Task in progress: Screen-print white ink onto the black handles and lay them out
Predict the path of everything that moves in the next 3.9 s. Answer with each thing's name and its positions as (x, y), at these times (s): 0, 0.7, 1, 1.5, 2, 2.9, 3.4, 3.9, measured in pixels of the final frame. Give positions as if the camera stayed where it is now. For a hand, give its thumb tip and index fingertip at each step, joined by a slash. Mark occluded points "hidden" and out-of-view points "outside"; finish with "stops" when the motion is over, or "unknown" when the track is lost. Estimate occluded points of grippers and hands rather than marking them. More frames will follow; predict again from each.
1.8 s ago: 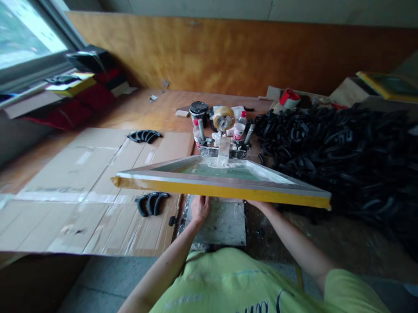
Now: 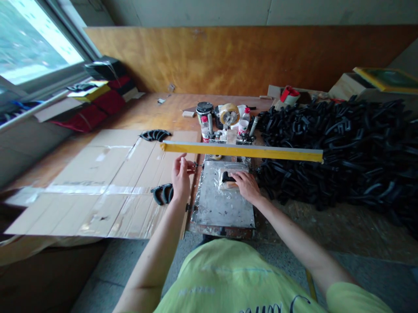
yellow-edged screen printing frame: (235, 151) (228, 194) (227, 193) (228, 194) (234, 160) (234, 154) (234, 154) (232, 187)
small wooden squeegee: (231, 137) (228, 157) (224, 175) (222, 178) (227, 140) stops
black curved handle: (230, 178) hidden hidden hidden (229, 177) (178, 192) (149, 200) (149, 200)
black curved handle: hidden hidden hidden hidden hidden (271, 186) (232, 178) hidden
left hand: (184, 159)/(188, 157) (202, 190)/(201, 183) (202, 191)/(202, 185) (201, 190)/(201, 184) (186, 153)/(195, 152) unknown
right hand: (238, 182)/(231, 176) (229, 160)/(228, 156) (231, 176)/(229, 178) (228, 180)/(226, 180) (265, 144)/(264, 141) (270, 192)/(272, 192) (237, 182)/(231, 178) (258, 169)/(255, 167)

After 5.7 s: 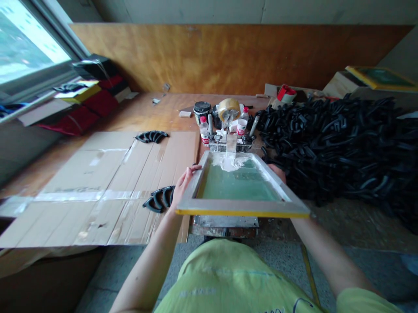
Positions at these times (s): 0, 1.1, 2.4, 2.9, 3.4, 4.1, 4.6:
yellow-edged screen printing frame: (236, 182) (232, 194) (238, 156) (238, 156) (235, 173) (232, 194) (232, 194)
small wooden squeegee: (231, 145) (227, 171) (233, 141) (233, 141) (233, 141) (230, 179) (228, 151)
black curved handle: hidden hidden (264, 170) (235, 178) hidden hidden hidden
left hand: (191, 169)/(200, 169) (206, 190)/(202, 183) (149, 208)/(155, 216) (172, 170)/(176, 174) unknown

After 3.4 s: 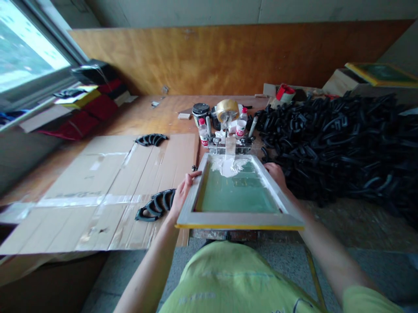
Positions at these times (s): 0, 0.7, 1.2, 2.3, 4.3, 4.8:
yellow-edged screen printing frame: (235, 175) (232, 196) (232, 197) (240, 155) stops
small wooden squeegee: (231, 148) (229, 182) (226, 154) (232, 139) stops

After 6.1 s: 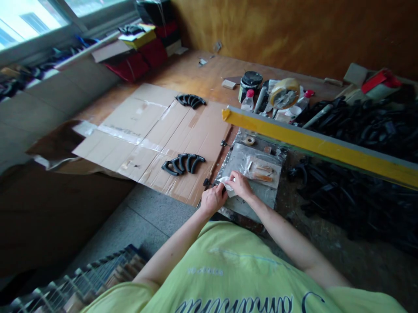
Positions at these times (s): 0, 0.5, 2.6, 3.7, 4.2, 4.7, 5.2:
black curved handle: (221, 190) (223, 189) (249, 190) (258, 169) stops
white wiping cloth: (226, 183) (232, 189) hidden hidden hidden hidden hidden
left hand: (225, 192)/(223, 191) (226, 192)/(223, 191) (250, 193)/(244, 194) (251, 175)/(251, 166) (251, 172)/(256, 164) (249, 179)/(250, 166) (248, 178)/(251, 165)
right hand: (227, 182)/(231, 182) (232, 185)/(236, 186) (313, 173)/(311, 170) (260, 175)/(259, 167) (257, 185)/(265, 166) (257, 184)/(265, 169) (257, 184)/(265, 171)

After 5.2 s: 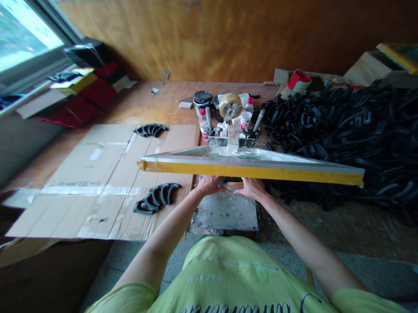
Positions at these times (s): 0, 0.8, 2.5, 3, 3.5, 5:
right hand: (235, 192)/(239, 177) (235, 193)/(235, 172) (247, 179)/(244, 176) (249, 175)/(246, 172) (247, 175)/(246, 168) (250, 176)/(246, 174)

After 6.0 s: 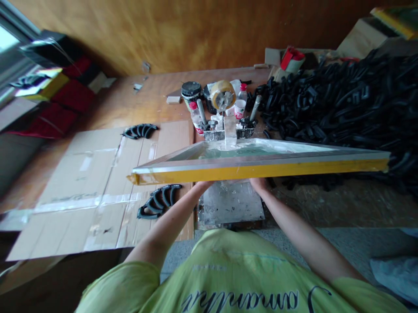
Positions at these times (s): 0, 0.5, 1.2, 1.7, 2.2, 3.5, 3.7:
yellow-edged screen printing frame: (243, 157) (243, 157) (245, 154) (234, 190) (234, 189) (246, 154) (246, 154)
small wooden squeegee: (230, 130) (230, 130) (230, 130) (229, 147) (232, 178) (226, 130) (226, 130)
black curved handle: hidden hidden (236, 176) hidden hidden (227, 177) (215, 200)
left hand: (220, 170)/(217, 164) (222, 190)/(223, 189) (171, 153)/(184, 147) (206, 190)/(200, 179) (205, 190)/(203, 182) (218, 186)/(223, 187) (221, 192)/(218, 198)
right hand: (245, 168)/(245, 160) (249, 169)/(245, 164) (272, 154)/(271, 153) (231, 151)/(228, 144) (236, 176)/(234, 179) (236, 180)/(236, 178) (222, 207)/(223, 203)

